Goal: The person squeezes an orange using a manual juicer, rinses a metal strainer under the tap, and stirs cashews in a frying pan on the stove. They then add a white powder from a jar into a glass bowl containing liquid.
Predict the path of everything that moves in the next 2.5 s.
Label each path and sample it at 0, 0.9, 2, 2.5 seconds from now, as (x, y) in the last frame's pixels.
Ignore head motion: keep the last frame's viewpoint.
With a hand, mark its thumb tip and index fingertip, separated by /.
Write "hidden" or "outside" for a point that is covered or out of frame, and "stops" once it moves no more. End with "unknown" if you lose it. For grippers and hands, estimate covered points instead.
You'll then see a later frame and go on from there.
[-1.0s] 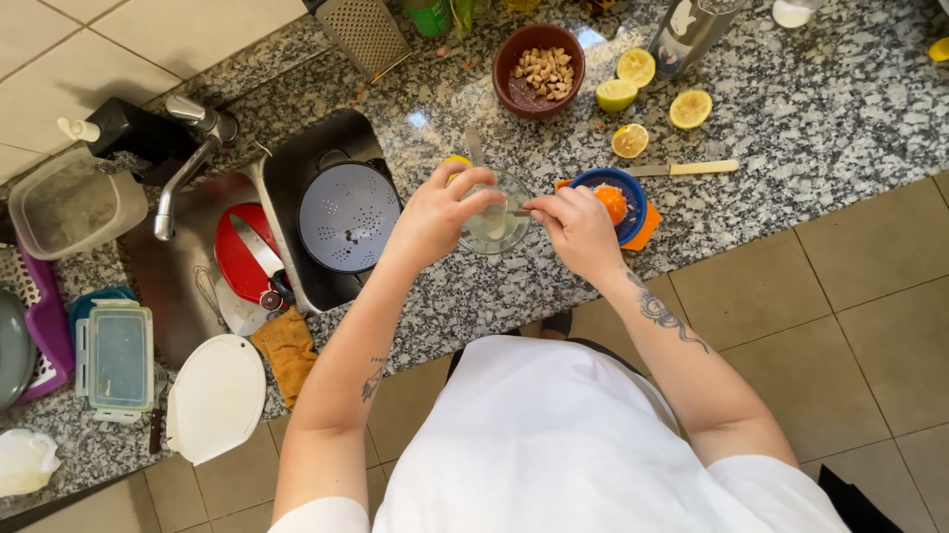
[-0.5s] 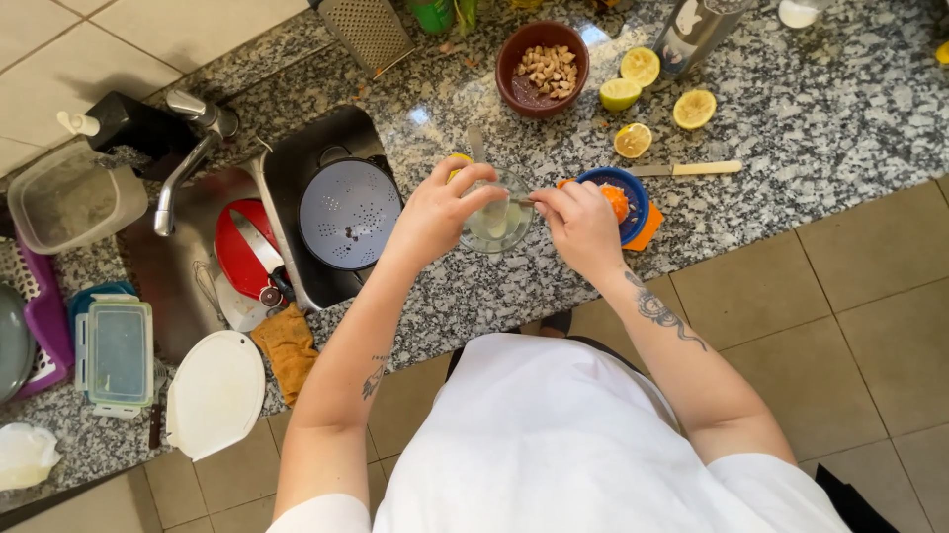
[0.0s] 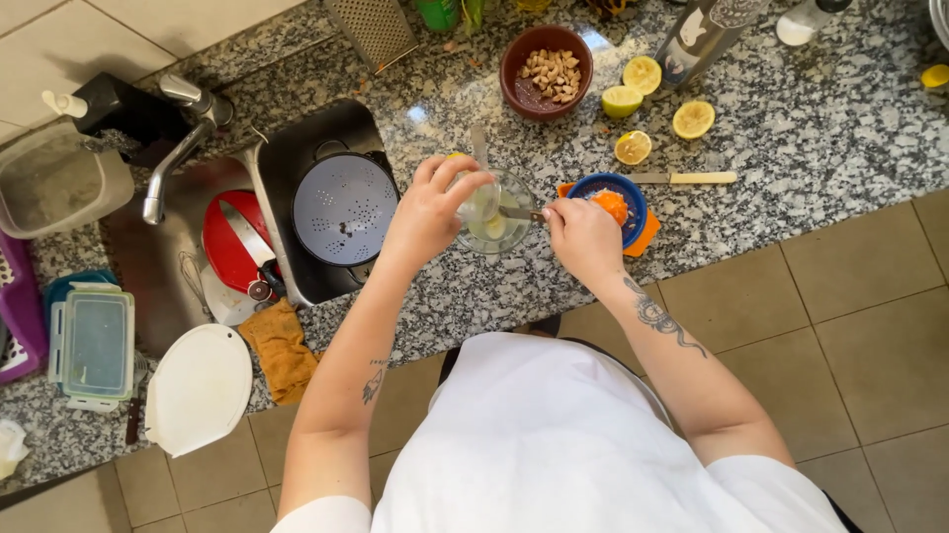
small clear jar of white powder: (461, 198) (478, 213) (463, 201) (458, 198)
left hand: (446, 215)/(488, 182) (466, 232)/(493, 192) (446, 219)/(479, 183) (440, 206)/(478, 181)

